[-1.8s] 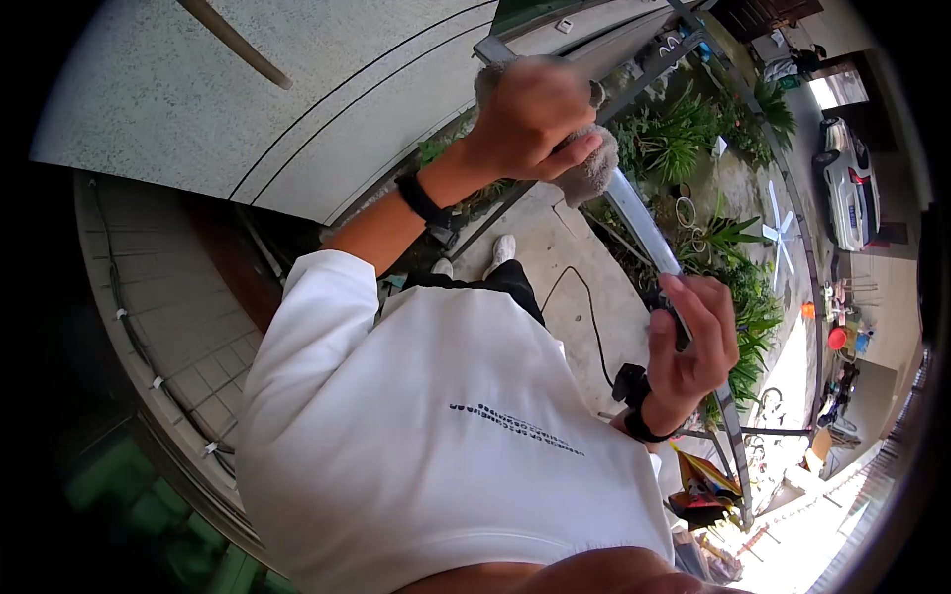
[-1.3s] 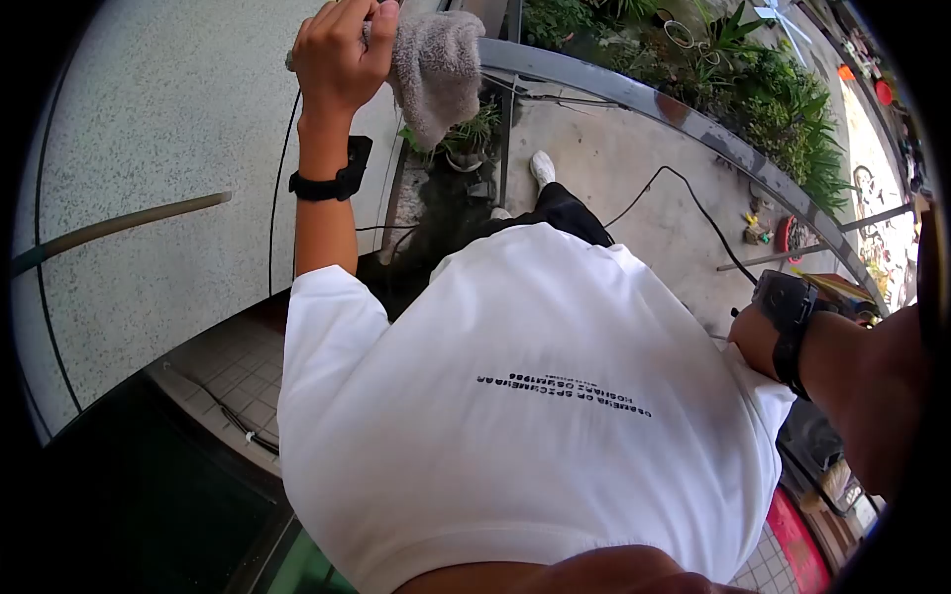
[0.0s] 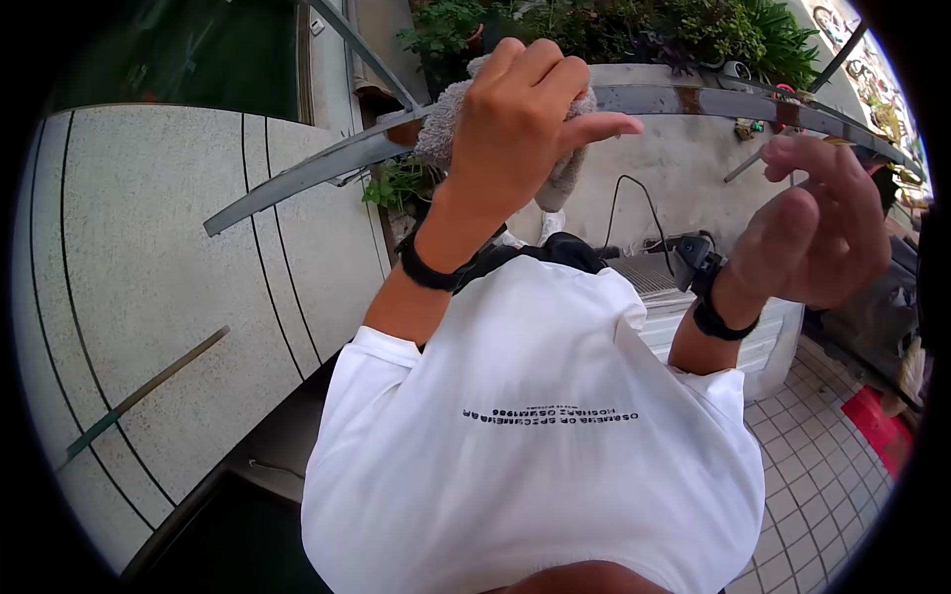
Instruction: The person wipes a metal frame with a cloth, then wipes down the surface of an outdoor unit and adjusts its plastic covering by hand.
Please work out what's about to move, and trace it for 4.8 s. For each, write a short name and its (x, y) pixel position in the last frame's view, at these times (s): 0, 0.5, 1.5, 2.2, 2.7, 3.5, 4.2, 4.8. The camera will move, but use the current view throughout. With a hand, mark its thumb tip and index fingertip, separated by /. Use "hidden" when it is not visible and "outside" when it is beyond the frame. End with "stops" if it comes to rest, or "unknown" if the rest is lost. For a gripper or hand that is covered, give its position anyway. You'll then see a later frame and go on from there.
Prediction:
gray cleaning cloth: (498, 131) (562, 97) (641, 102) (643, 98) (711, 224) (672, 321) (594, 364) (628, 335)
left hand: (631, 121)/(566, 99) (432, 37)/(437, 46) (504, 307)/(532, 305) (347, 463)/(394, 498) (643, 295)/(689, 286) (660, 305)/(694, 314) (577, 358)/(607, 371) (580, 320)/(610, 325)
right hand: (737, 169)/(809, 134) (598, 137)/(575, 119) (656, 123)/(644, 103) (654, 132)/(637, 98) (706, 247)/(719, 226) (595, 370)/(605, 368) (571, 351)/(602, 372) (629, 343)/(652, 343)

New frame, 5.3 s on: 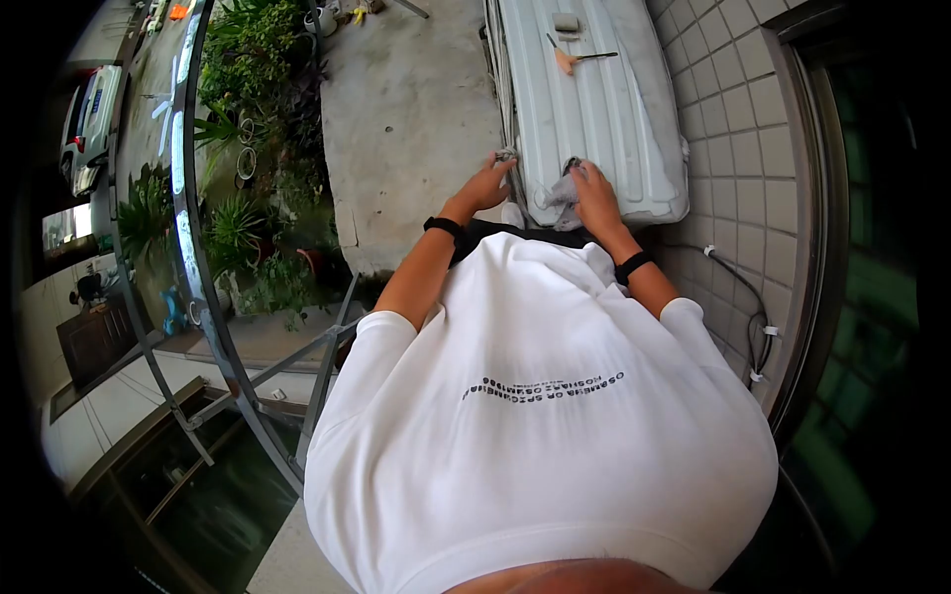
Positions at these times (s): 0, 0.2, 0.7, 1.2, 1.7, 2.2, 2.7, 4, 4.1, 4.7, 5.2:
gray cleaning cloth: (566, 190) (563, 166) (567, 181) (562, 176) (538, 177) (522, 160) (525, 148) (594, 145) (590, 127) (595, 184) (600, 144)
left hand: (504, 189)/(513, 157) (495, 187)/(500, 160) (492, 173)/(496, 145) (498, 180)/(496, 156) (510, 188)/(499, 154) (502, 189)/(501, 155) (505, 187)/(504, 154) (518, 187)/(510, 156) (516, 185)/(511, 154) (510, 173)/(503, 146) (536, 129)/(536, 107)
right hand: (582, 198)/(574, 166) (572, 163)/(573, 132) (570, 203)/(575, 158) (577, 186)/(561, 152) (547, 199)/(529, 177) (539, 173)/(525, 157) (535, 166)/(528, 148) (592, 157)/(594, 136) (589, 136)/(591, 115) (595, 193)/(594, 182) (600, 156)/(600, 140)

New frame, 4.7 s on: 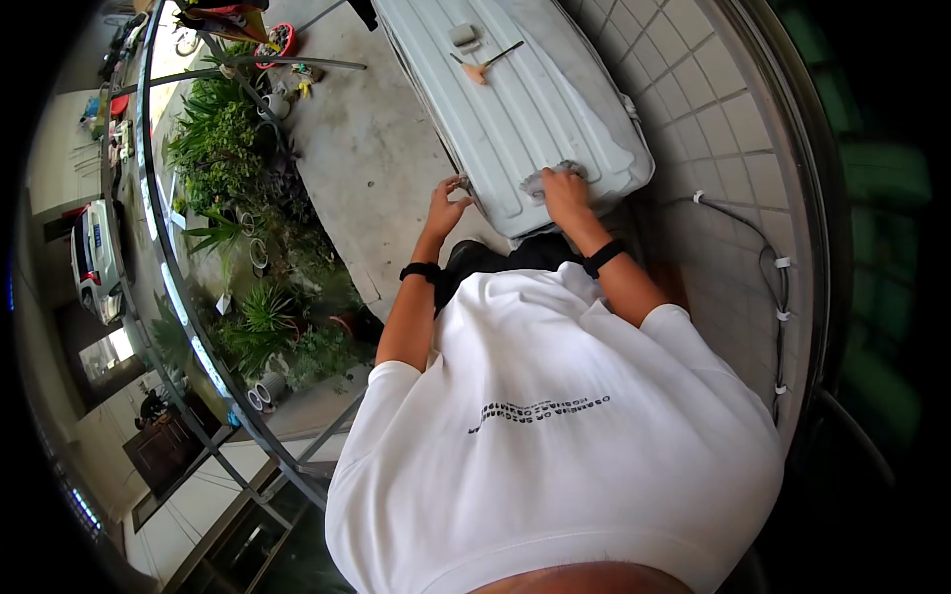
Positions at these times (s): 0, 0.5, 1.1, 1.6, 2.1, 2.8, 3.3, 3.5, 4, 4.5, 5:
gray cleaning cloth: (548, 180) (534, 140) (553, 179) (557, 182) (528, 115) (555, 157) (512, 91) (529, 140) (538, 182) (502, 113) (544, 189)
orange-handled hex tool: (475, 71) (475, 71) (475, 71) (481, 72) (468, 77) (403, 103) (384, 74) (415, 71) (476, 88) stops
left hand: (468, 199)/(454, 175) (468, 152)/(462, 131) (479, 81)/(484, 50) (470, 83)/(485, 78) (459, 85)/(470, 83) (406, 116)/(414, 109) (387, 86)/(392, 75) (417, 86)/(426, 78) (470, 99)/(483, 93) stops
right hand: (551, 188)/(547, 177) (539, 152)/(532, 137) (538, 195)/(549, 176) (537, 188)/(556, 183) (512, 129)/(521, 116) (551, 165)/(566, 145) (512, 98)/(508, 88) (527, 147)/(522, 141) (526, 192)/(538, 176) (489, 136)/(492, 109) (542, 194)/(544, 190)

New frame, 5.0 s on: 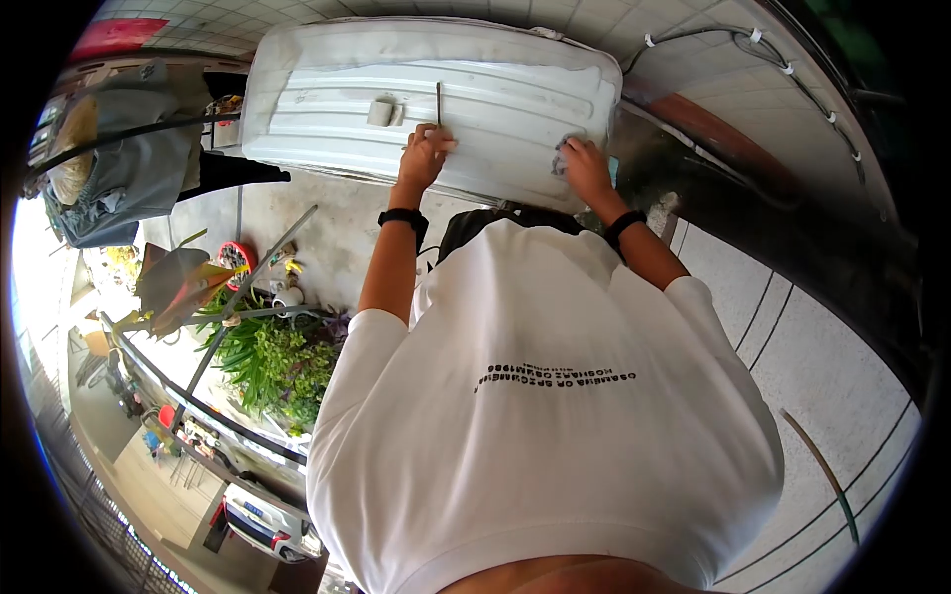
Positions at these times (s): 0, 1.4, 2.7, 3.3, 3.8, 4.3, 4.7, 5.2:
gray cleaning cloth: (566, 154) (433, 141) (340, 121) (389, 117) (350, 91) (342, 112) (362, 149) (295, 134)
small gray plastic block: (380, 113) (380, 113) (395, 105) (498, 121) (538, 128) (525, 137) (515, 140) (515, 140)
left hand: (443, 152)/(451, 139) (423, 164)/(424, 138) (337, 144)/(341, 114) (391, 146)/(388, 108) (349, 114)/(350, 84) (353, 133)/(340, 110) (377, 179)/(362, 146) (306, 145)/(291, 129)
right hand: (569, 159)/(567, 155) (467, 157)/(476, 134) (392, 130)/(388, 111) (488, 129)/(497, 105) (523, 136)/(542, 108) (503, 144)/(524, 107) (420, 163)/(415, 122) (443, 168)/(435, 137)

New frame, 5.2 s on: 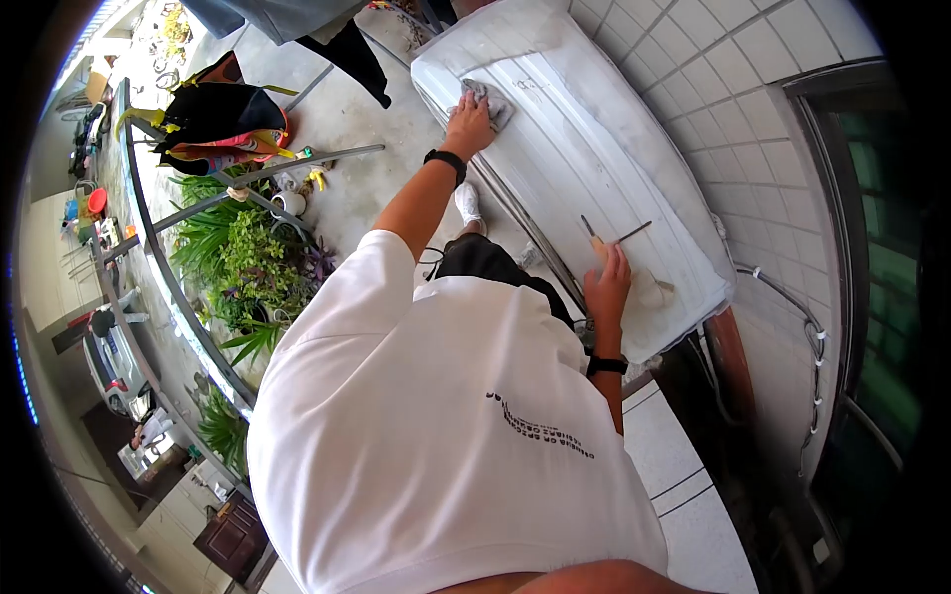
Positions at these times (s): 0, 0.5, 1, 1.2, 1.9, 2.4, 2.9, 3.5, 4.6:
gray cleaning cloth: (484, 107) (497, 123) (472, 104) (445, 82) (430, 86) (464, 125) (576, 149) (571, 121) hidden
translucent plastic covering: (624, 116) (624, 116) (624, 116) (624, 116) (624, 116) (624, 116) (624, 116) (624, 116) (541, 32)
left hand: (487, 128)/(483, 97) (514, 150)/(500, 125) (492, 122)/(460, 98) (465, 96)/(431, 77) (449, 107)/(426, 82) (461, 133)/(478, 130) (437, 100)/(445, 89) (446, 82)/(454, 65) (413, 23)/(417, 30)
right hand: (595, 270)/(611, 244) (602, 263)/(622, 241) (540, 227)/(550, 194) (536, 223)/(551, 193) (522, 213)/(540, 182) (468, 152)/(465, 118) (563, 170)/(573, 145) (558, 138)/(561, 121) (523, 43)/(536, 42)

